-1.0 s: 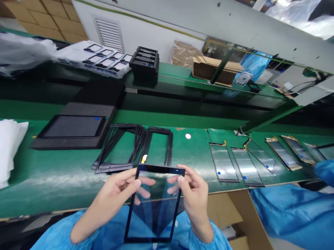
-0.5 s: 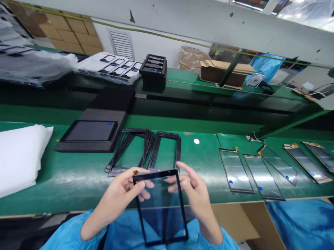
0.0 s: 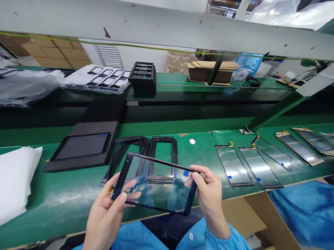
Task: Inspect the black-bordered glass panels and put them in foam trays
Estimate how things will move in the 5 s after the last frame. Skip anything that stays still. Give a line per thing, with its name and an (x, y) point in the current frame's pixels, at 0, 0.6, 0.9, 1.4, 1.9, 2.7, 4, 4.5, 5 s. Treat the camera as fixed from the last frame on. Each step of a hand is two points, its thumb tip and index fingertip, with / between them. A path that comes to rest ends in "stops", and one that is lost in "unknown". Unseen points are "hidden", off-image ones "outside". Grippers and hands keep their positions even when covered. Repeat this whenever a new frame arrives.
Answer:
black-bordered glass panel: (156, 185) (93, 131) (84, 121) (91, 125) stops
black-bordered glass panel: (233, 166) (233, 166) (233, 166) (226, 171) (225, 189) (191, 216) (182, 211) (185, 229) (181, 230)
black plastic frame: (127, 160) (127, 160) (127, 160) (125, 162) (141, 177) (179, 199) (182, 203) (178, 220) (178, 220)
left hand: (130, 189)/(118, 174) (70, 140)/(61, 132) (62, 115)/(60, 115) (96, 127)/(103, 127) (124, 157)/(125, 144) (162, 185)/(162, 171) (164, 185)/(163, 171) (162, 197)/(162, 182) (173, 207)/(180, 182)
right hand: (190, 171)/(189, 168) (203, 169)/(198, 162) (205, 180)/(201, 174) (210, 178)/(214, 168) (238, 204)/(232, 194) (201, 199)/(202, 181) (198, 197)/(203, 178) (201, 185)/(197, 181) (189, 194)/(183, 192)

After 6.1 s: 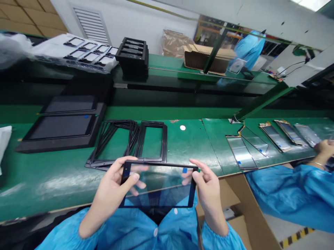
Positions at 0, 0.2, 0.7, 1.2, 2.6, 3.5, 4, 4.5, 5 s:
black-bordered glass panel: (159, 185) (153, 188) (143, 198) (157, 196) (169, 173) (174, 167) (172, 168) (170, 172) (165, 177)
black plastic frame: (159, 185) (153, 188) (143, 198) (157, 196) (169, 173) (174, 167) (172, 168) (169, 172) (164, 178)
left hand: (141, 171)/(135, 159) (150, 172)/(153, 156) (160, 177)/(172, 172) (153, 171)/(156, 169) (152, 169)/(153, 164) (159, 191)/(164, 167) (156, 194)/(160, 166) (157, 190)/(160, 164) (149, 162)/(156, 154)
right hand: (194, 168)/(188, 164) (187, 173)/(183, 170) (174, 178)/(169, 169) (186, 162)/(176, 176) (205, 164)/(191, 151) (182, 166)/(191, 151) (180, 165)/(189, 152) (179, 167)/(189, 154) (174, 171)/(185, 158)

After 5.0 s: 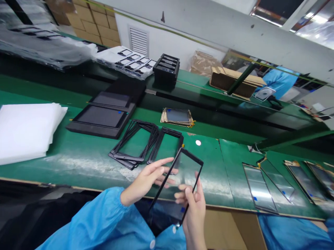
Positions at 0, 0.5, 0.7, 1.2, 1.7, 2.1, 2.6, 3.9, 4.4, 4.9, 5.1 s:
black-bordered glass panel: (176, 187) (183, 183) (184, 186) (184, 187) (174, 193) (158, 205) (160, 203) (96, 99) (110, 82) (123, 88) (123, 88)
black plastic frame: (175, 187) (183, 183) (184, 186) (184, 187) (174, 193) (158, 205) (160, 203) (96, 99) (110, 82) (123, 88) (123, 88)
left hand: (166, 167)/(172, 161) (157, 168)/(163, 169) (158, 171)/(162, 173) (156, 169)/(160, 172) (162, 178)/(171, 173) (161, 178)/(170, 169) (159, 172)/(163, 162) (67, 92)/(69, 93) (107, 73)/(105, 73) (116, 93)/(115, 90) (145, 113)/(145, 110)
right hand: (187, 184)/(197, 174) (187, 192)/(189, 184) (187, 195)/(189, 185) (185, 196)/(188, 187) (173, 200)/(173, 192) (169, 201)/(167, 189) (185, 177)/(185, 168) unknown

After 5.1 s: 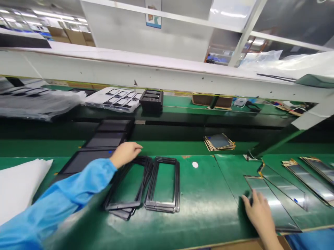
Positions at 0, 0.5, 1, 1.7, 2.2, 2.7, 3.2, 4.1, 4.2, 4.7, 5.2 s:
black-bordered glass panel: (270, 203) (258, 242) outside hidden outside outside outside outside hidden hidden hidden
black plastic frame: (163, 183) (164, 180) (181, 227) (183, 246) outside (183, 242) (158, 240) (165, 224) (173, 221) (187, 217) (181, 222)
left hand: (139, 147)/(138, 144) (163, 156)/(161, 153) (170, 205)/(171, 185) (168, 220)/(173, 202) (172, 221)/(172, 196) (165, 209)/(165, 187) (176, 218)/(178, 221) (177, 201)/(178, 208) (182, 202)/(180, 209) (159, 138)/(157, 135) (182, 196)/(183, 190)
right hand: (246, 195)/(251, 190) (238, 247)/(234, 228) outside/(235, 226) (206, 247)/(209, 218) (203, 247)/(207, 216) (206, 245)/(210, 215) (210, 247)/(217, 218) (221, 227)/(212, 213) (215, 219)/(201, 214) (220, 220)/(208, 207) (214, 227)/(201, 212)

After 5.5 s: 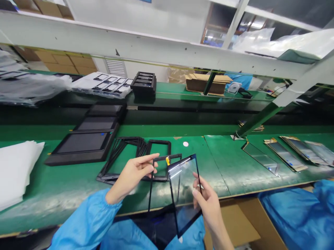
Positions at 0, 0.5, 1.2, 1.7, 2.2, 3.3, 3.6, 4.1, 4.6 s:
black-bordered glass panel: (186, 194) (177, 203) (178, 200) (174, 196) (174, 195) (170, 209) (166, 207) (164, 198) (161, 200)
black plastic frame: (165, 184) (167, 190) (170, 193) (173, 195) (173, 194) (170, 209) (166, 207) (164, 198) (161, 200)
left hand: (156, 167)/(159, 156) (154, 170)/(156, 160) (157, 174)/(159, 163) (158, 173)/(159, 161) (159, 172)/(160, 160) (160, 189)/(163, 175) (162, 192)/(167, 179) (150, 183)/(144, 173) (149, 186)/(142, 176)
right hand: (193, 187)/(194, 174) (185, 194)/(188, 177) (187, 195)/(192, 178) (183, 195)/(190, 178) (183, 194)/(190, 178) (186, 178)/(183, 178) (184, 179)/(178, 181) (197, 178)/(192, 188) (195, 180)/(191, 192)

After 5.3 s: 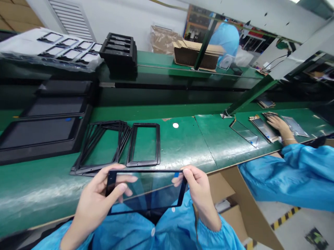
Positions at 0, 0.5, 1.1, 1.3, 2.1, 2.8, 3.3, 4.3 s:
black-bordered glass panel: (146, 192) (145, 191) (143, 200) (148, 200) (156, 201) (157, 181) (168, 168) (170, 170)
black plastic frame: (146, 192) (145, 191) (143, 200) (148, 200) (156, 201) (157, 181) (168, 168) (170, 170)
left hand: (130, 178)/(121, 167) (129, 176)/(129, 156) (145, 185)/(157, 173) (152, 175)/(162, 167) (152, 197)/(162, 168) (134, 171)/(127, 161) (150, 174)/(146, 164) (153, 195)/(159, 171)
right hand: (184, 166)/(179, 175) (178, 172)/(175, 168) (172, 177)/(169, 171) (172, 172)/(164, 164) (157, 181)/(153, 191) (200, 164)/(187, 155) (174, 171)/(182, 156) (175, 170)/(190, 151)

